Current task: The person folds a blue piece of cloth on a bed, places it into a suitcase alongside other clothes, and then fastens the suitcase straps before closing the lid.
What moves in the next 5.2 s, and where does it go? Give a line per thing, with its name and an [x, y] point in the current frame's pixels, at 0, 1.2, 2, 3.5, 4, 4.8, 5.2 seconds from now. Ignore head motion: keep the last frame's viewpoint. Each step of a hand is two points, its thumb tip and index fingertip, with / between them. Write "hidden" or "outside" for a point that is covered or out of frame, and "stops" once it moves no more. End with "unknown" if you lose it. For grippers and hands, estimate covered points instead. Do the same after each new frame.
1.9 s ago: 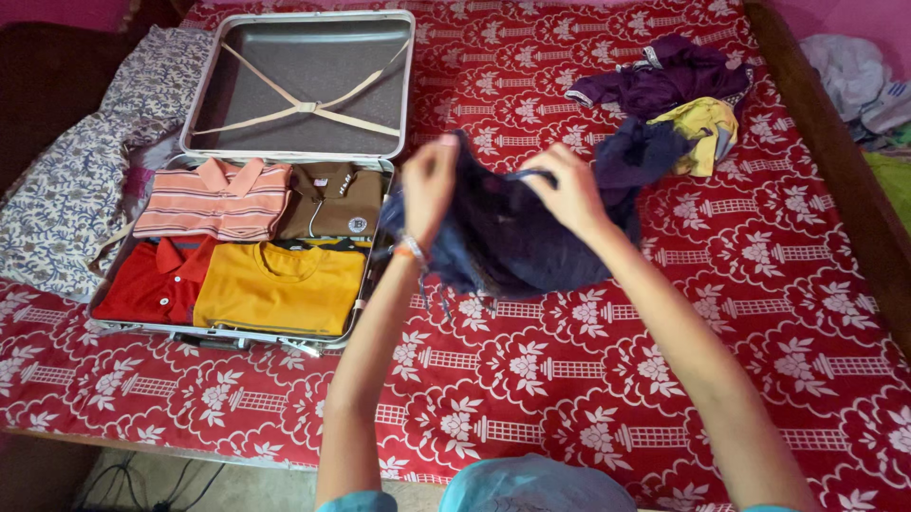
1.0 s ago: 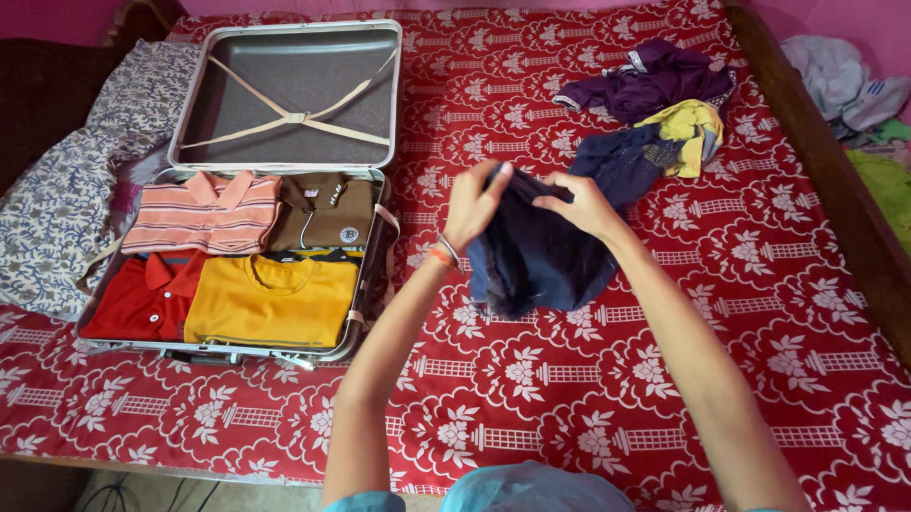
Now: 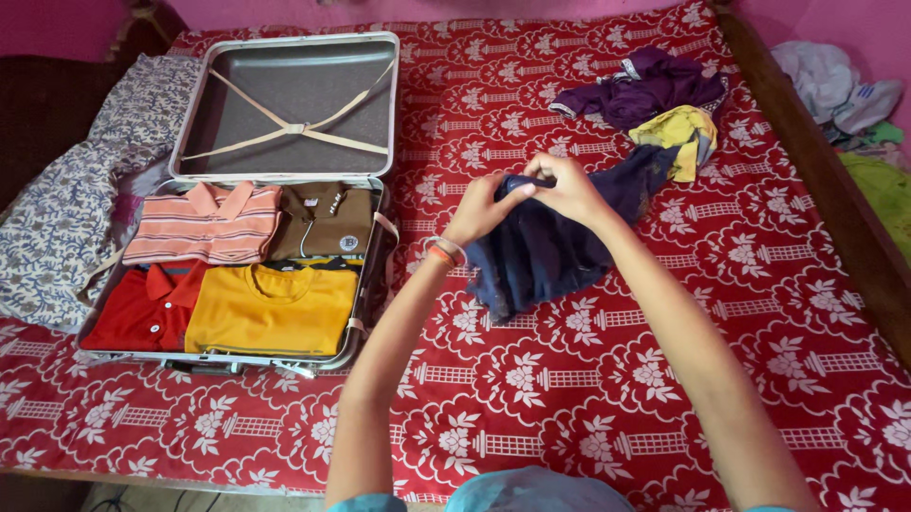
blue cloth with gold border: [555, 242] [533, 238] [526, 224] [533, 229] [535, 229] [544, 233] [542, 243]
left hand: [530, 188]/[513, 192] [476, 159]/[471, 179] [444, 150]/[448, 175] [491, 123]/[491, 105] [537, 175]/[541, 131] [528, 182]/[531, 188] [523, 180]/[533, 190]
right hand: [524, 189]/[529, 180] [554, 195]/[562, 185] [573, 193]/[573, 178] [585, 164]/[578, 158] [563, 167]/[558, 164] [571, 172]/[595, 135] [550, 208]/[532, 162]

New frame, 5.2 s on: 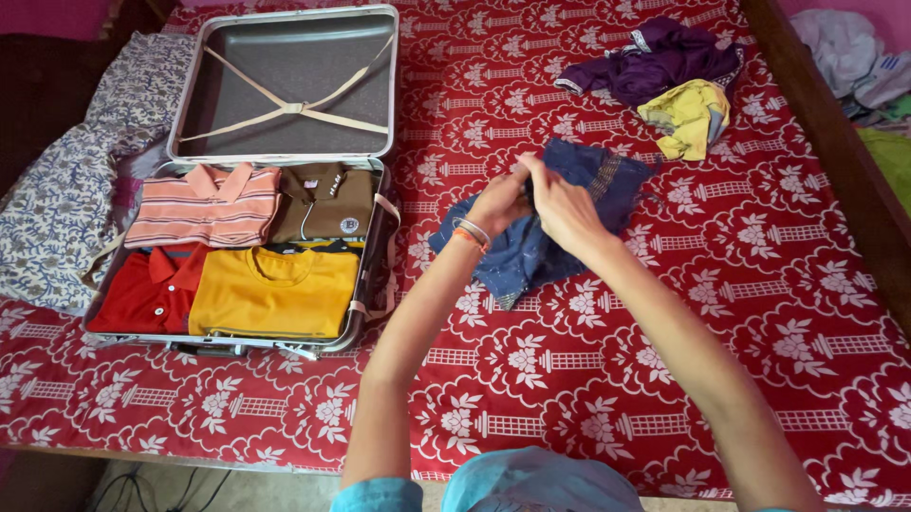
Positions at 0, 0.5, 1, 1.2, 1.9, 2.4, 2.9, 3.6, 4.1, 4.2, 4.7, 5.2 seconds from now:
blue cloth with gold border: [541, 235] [541, 206] [529, 213] [529, 206] [505, 197] [530, 274] [529, 282] [530, 274] [527, 265] [527, 264] [523, 272] [517, 267]
left hand: [522, 169]/[533, 180] [523, 134]/[533, 138] [470, 135]/[476, 133] [465, 122]/[474, 126] [422, 79]/[432, 76] [497, 146]/[503, 146] [486, 167]/[499, 170] [453, 110]/[466, 116] [423, 72]/[443, 69] [421, 75]/[440, 71] [455, 119]/[470, 121] [409, 92]/[427, 91]
right hand: [547, 200]/[528, 152] [562, 197]/[565, 179] [583, 175]/[597, 153] [598, 172]/[615, 152] [549, 261]/[563, 257] [514, 182]/[520, 156] [516, 181]/[516, 171] [516, 207]/[517, 196] [509, 217]/[507, 193] [504, 210]/[502, 183] [493, 178]/[488, 155] [505, 201]/[505, 194]

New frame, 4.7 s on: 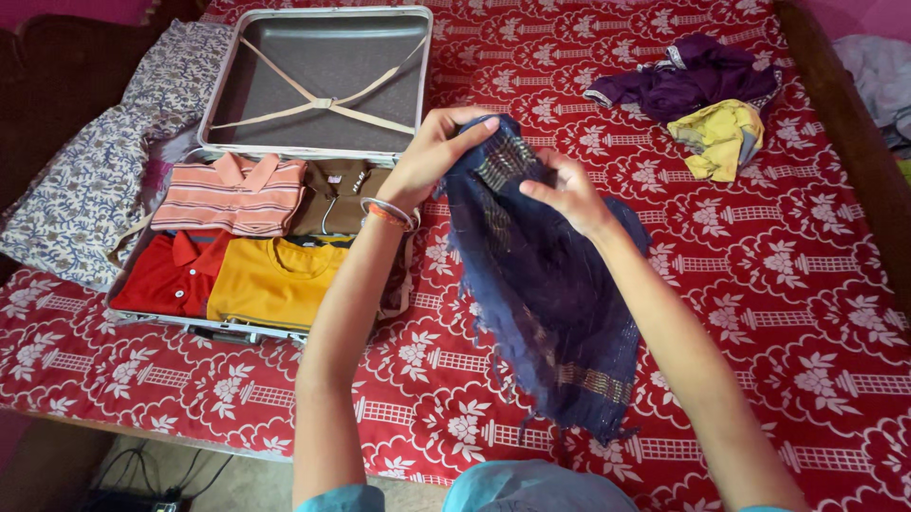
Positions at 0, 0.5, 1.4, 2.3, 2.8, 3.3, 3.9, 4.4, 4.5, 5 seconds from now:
blue cloth with gold border: [548, 284] [541, 278] [526, 266] [546, 262] [522, 228] [508, 198] [505, 197] [518, 180] [524, 219] [562, 335]
left hand: [495, 125]/[509, 129] [453, 96]/[469, 96] [503, 121]/[506, 124] [544, 120]/[542, 139] [467, 21]/[472, 44] outside [327, 9]/[341, 28] [373, 70]/[370, 85] [398, 151]/[400, 153] [426, 340]/[425, 329]
right hand: [525, 187]/[521, 163] [532, 210]/[532, 203] [525, 148]/[521, 147] [568, 153]/[581, 147] [575, 222]/[572, 219] [677, 195]/[692, 177] [758, 184]/[753, 166] [813, 156]/[861, 117] [765, 218]/[805, 187] [696, 369]/[694, 368]

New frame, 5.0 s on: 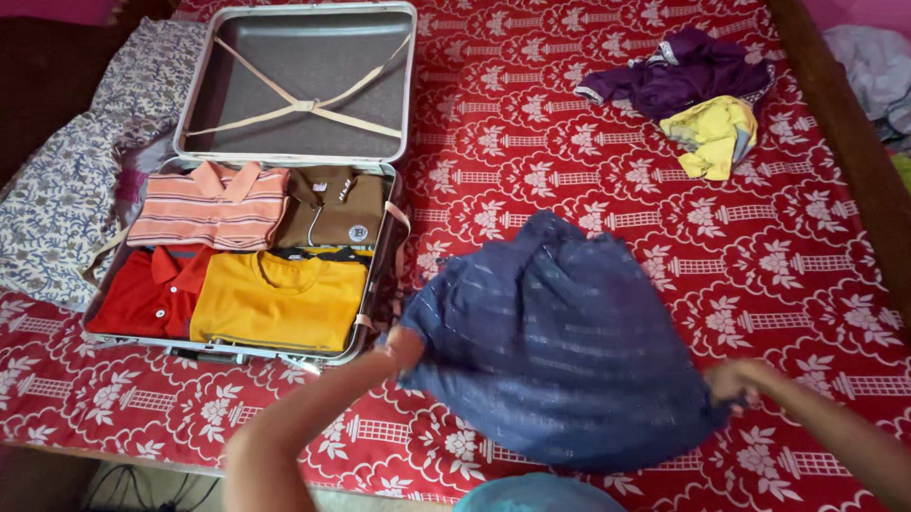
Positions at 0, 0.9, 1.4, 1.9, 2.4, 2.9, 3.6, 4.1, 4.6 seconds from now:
blue cloth with gold border: [558, 344] outside [611, 102] [596, 149] [556, 220] [566, 152] [575, 224] [573, 232] [560, 200]
left hand: [419, 353]/[418, 341] outside [430, 161]/[422, 153] [382, 62]/[372, 65] [562, 158]/[561, 141] [473, 73]/[464, 82] [577, 172]/[581, 169] [568, 139]/[578, 143] [547, 104]/[553, 110]
right hand: [693, 375]/[691, 373] [782, 30]/outside unknown

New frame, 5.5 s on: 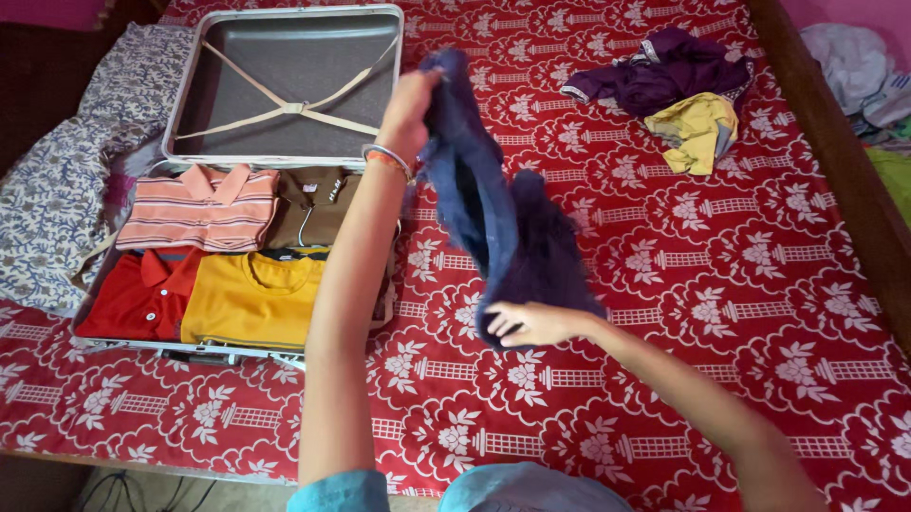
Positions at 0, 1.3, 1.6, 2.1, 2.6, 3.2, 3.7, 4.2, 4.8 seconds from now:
blue cloth with gold border: [510, 228] [521, 236] [511, 220] [491, 195] [508, 183] [539, 173] [527, 72] [561, 30] [540, 228]
left hand: [432, 66]/[439, 75] [511, 108]/[521, 120] [472, 73]/[487, 76] [360, 42]/[375, 42] [373, 122]/[363, 117] [395, 69]/[384, 64] outside outside [441, 342]/[447, 332]
right hand: [506, 330]/[500, 312] [541, 213]/[536, 190] [545, 240]/[547, 214] [613, 185]/[609, 177] [731, 82]/[726, 71] [697, 44]/[704, 44] outside outside [670, 316]/[667, 315]

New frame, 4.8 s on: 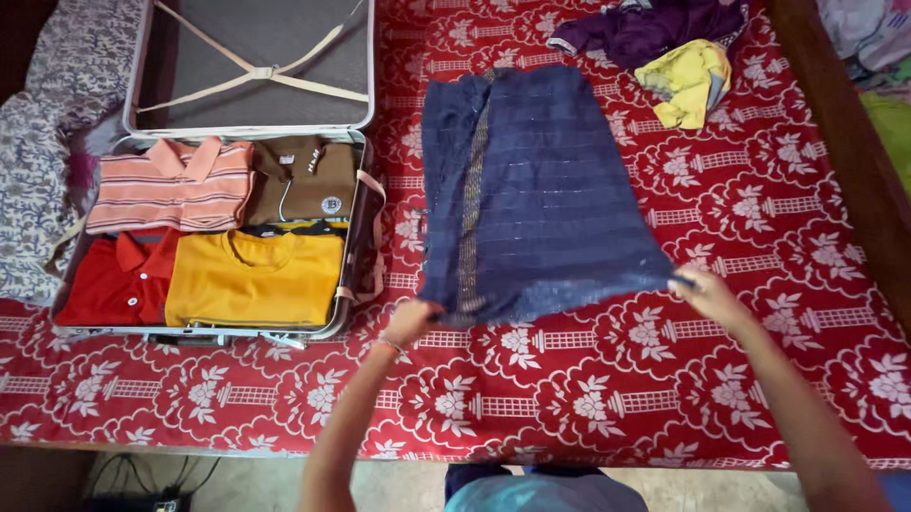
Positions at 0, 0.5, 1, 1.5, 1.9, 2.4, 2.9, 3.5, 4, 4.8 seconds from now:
blue cloth with gold border: [534, 199] [534, 229] [535, 238] [535, 238] [535, 238] [535, 238] [544, 226] [549, 211] [541, 227] [541, 227]
left hand: [438, 325]/[443, 314] [451, 376]/[452, 355] [536, 263]/[527, 242] [502, 246]/[493, 230] [512, 223]/[502, 206] [471, 187]/[454, 176] [476, 175]/[467, 169] [456, 156]/[452, 144] [460, 173]/[424, 159] [459, 298]/[450, 271]
right hand: [671, 287]/[668, 287] [647, 349]/[632, 338] [569, 247]/[566, 230] [598, 234]/[603, 215] [559, 222]/[563, 202] [585, 183]/[590, 171] [490, 137]/[490, 128] [467, 115]/[466, 117] [466, 134]/[465, 120] [548, 299]/[544, 276]

